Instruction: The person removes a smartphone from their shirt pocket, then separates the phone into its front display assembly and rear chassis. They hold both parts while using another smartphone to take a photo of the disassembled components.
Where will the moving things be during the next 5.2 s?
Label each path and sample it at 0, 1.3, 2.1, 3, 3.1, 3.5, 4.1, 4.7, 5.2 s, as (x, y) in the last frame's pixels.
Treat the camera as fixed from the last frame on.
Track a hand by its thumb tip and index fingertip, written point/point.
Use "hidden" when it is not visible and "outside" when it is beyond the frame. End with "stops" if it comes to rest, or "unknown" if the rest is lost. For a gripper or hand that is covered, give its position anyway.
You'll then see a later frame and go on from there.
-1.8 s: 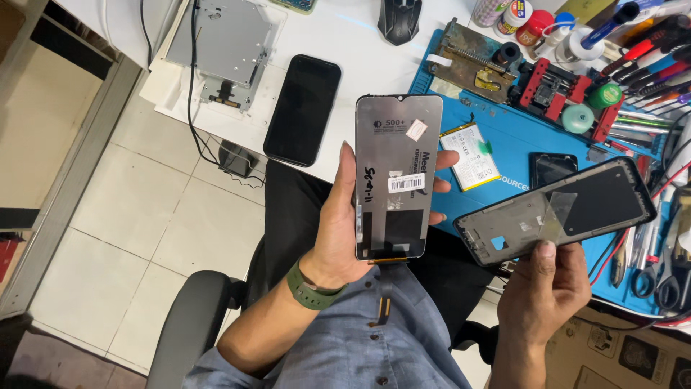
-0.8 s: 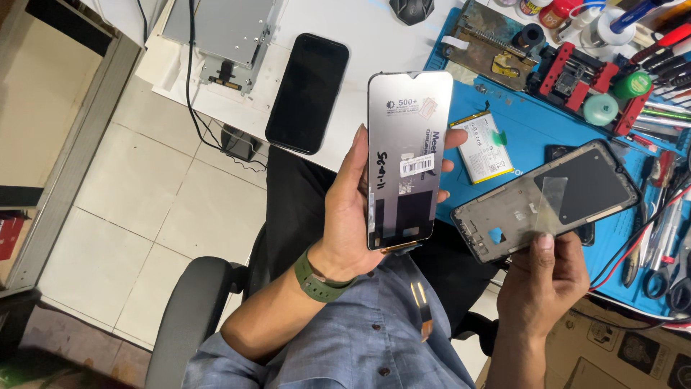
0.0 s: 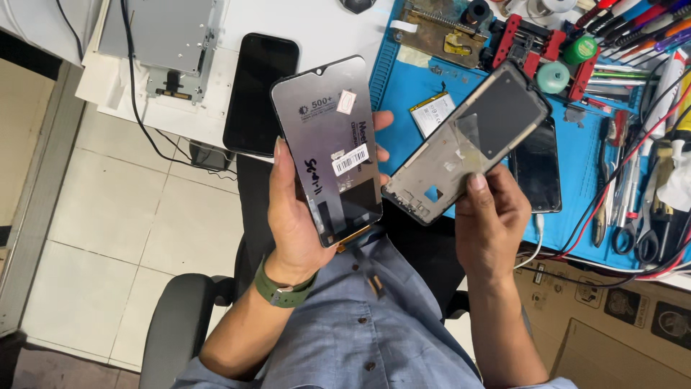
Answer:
silver-backed phone display assembly with flex cable: (333, 149) (323, 159) (324, 133) (306, 122) (306, 123) (318, 132) (307, 138) (91, 139) (199, 66)
gray phone chassis with black rim: (466, 143) (413, 94) (455, 88) (375, 92) (375, 93) (387, 95) (379, 98) (119, 49) outside
smartphone in thick black case: (258, 93) (258, 93) (258, 93) (258, 93) (258, 93) (258, 93) (258, 93) (256, 79) (348, 136)
strip of clear plastic film: (471, 140) (665, 162) (607, 167) stops
left hand: (280, 148)/(356, 113) (287, 147)/(355, 109) (274, 124)/(352, 80) (245, 98)/(316, 80) (248, 99)/(322, 82) (272, 118)/(345, 83) (341, 160)/(338, 99) (128, 136)/(76, 81) (245, 81)/(227, 12)
right hand: (478, 187)/(470, 166) (664, 181)/(677, 166) (489, 150)/(492, 130) (466, 202)/(452, 190) (424, 219)/(395, 210) (398, 172)/(349, 180) (454, 180)/(410, 180) (232, 137)/(268, 82) (352, 174)/(395, 96)

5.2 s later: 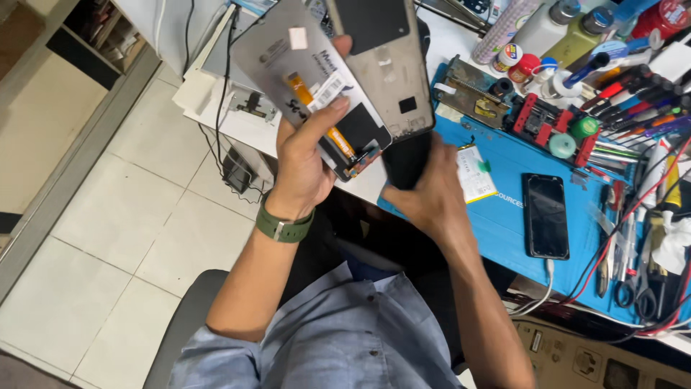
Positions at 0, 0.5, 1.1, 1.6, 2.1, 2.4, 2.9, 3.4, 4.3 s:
silver-backed phone display assembly with flex cable: (311, 89) (443, 93) (483, 121) (483, 126) (479, 125) (475, 127) (474, 124) (479, 114) (485, 117)
gray phone chassis with black rim: (383, 52) (500, 97) (542, 137) (541, 143) (538, 138) (532, 141) (528, 131) (528, 119) (530, 118)
smartphone in thick black case: (408, 159) (599, 262) (578, 240) (570, 250) (561, 239) (560, 244) (554, 251) (529, 268) (540, 272)
left hand: (344, 104)/(339, 56) (464, 109)/(482, 78) (502, 136)/(518, 112) (498, 142)/(516, 116) (493, 123)/(513, 120) (483, 109)/(510, 116) (482, 109)/(505, 106) (484, 99)/(512, 101) (490, 103)/(516, 101)
right hand: (390, 199)/(434, 141) (633, 336)/(597, 260) (506, 294)/(564, 251) (510, 300)/(566, 259) (517, 320)/(561, 255) (516, 321)/(564, 262) (508, 322)/(557, 259) (465, 337)/(520, 275) (473, 339)/(534, 278)

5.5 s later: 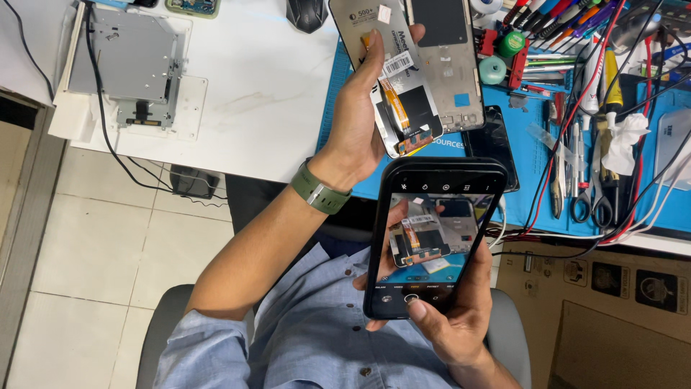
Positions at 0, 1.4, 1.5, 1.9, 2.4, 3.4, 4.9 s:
smartphone in thick black case: (432, 238) (439, 242) (438, 242) (440, 242) (440, 242) (441, 241) (446, 247)
left hand: (377, 46)/(408, 29) (381, 47)/(423, 27) (381, 47)/(423, 28) (381, 47)/(422, 29) (376, 50)/(418, 30) (377, 54)/(407, 27) (384, 51)/(423, 44)
right hand: (415, 310)/(475, 229) (418, 316)/(483, 236) (417, 315)/(482, 235) (418, 316)/(488, 241) (419, 318)/(490, 242) (416, 313)/(488, 238) (422, 324)/(490, 247)

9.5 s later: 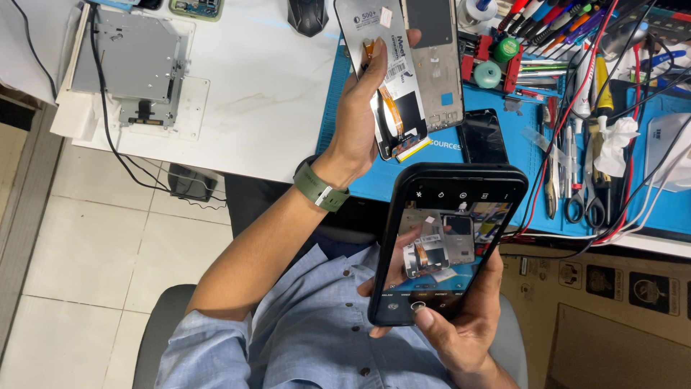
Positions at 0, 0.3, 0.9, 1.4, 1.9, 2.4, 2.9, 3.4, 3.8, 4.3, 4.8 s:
gray phone chassis with black rim: (434, 57) (435, 63) (436, 70) (437, 70) (437, 66) (438, 64) (441, 62) (445, 62) (446, 62) (446, 65) (441, 61)
left hand: (379, 56)/(413, 40) (379, 55)/(416, 45) (380, 53)/(417, 51) (382, 52)/(415, 48) (381, 54)/(418, 46) (382, 53)/(421, 44) (387, 53)/(422, 42) (390, 54)/(426, 43) (390, 54)/(429, 43) (394, 53)/(434, 49) (444, 90)/(430, 49)
right hand: (419, 321)/(482, 242) (418, 320)/(487, 245) (420, 319)/(488, 244) (420, 320)/(498, 253) (423, 320)/(486, 239) (424, 319)/(485, 239) (425, 318)/(488, 236) (427, 318)/(494, 241) stops

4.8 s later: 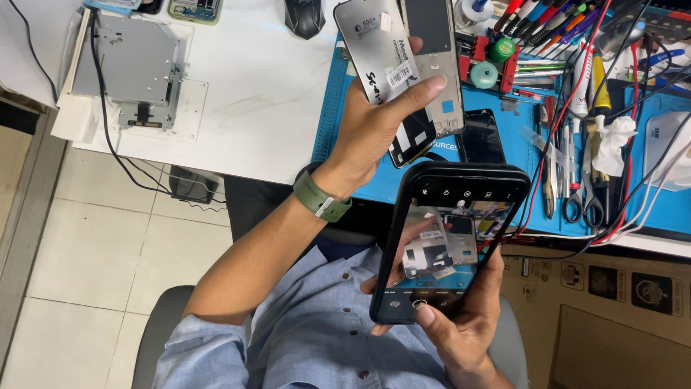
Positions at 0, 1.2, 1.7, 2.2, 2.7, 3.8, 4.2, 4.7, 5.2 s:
gray phone chassis with black rim: (434, 63) (411, 56) (412, 57) (418, 66) (428, 62) (434, 59) stops
smartphone in thick black case: (446, 243) (436, 228) (437, 227) (444, 233) (448, 238) stops
left hand: (437, 91)/(424, 51) (390, 66)/(392, 38) (394, 65)/(386, 38) (387, 56)/(406, 52) (390, 62)/(411, 50) (392, 63)/(423, 45) stops
right hand: (421, 315)/(487, 239) (417, 300)/(474, 222) (417, 298)/(476, 225) (422, 307)/(488, 228) (427, 310)/(493, 240) (428, 312)/(492, 238) (427, 312)/(499, 245) stops

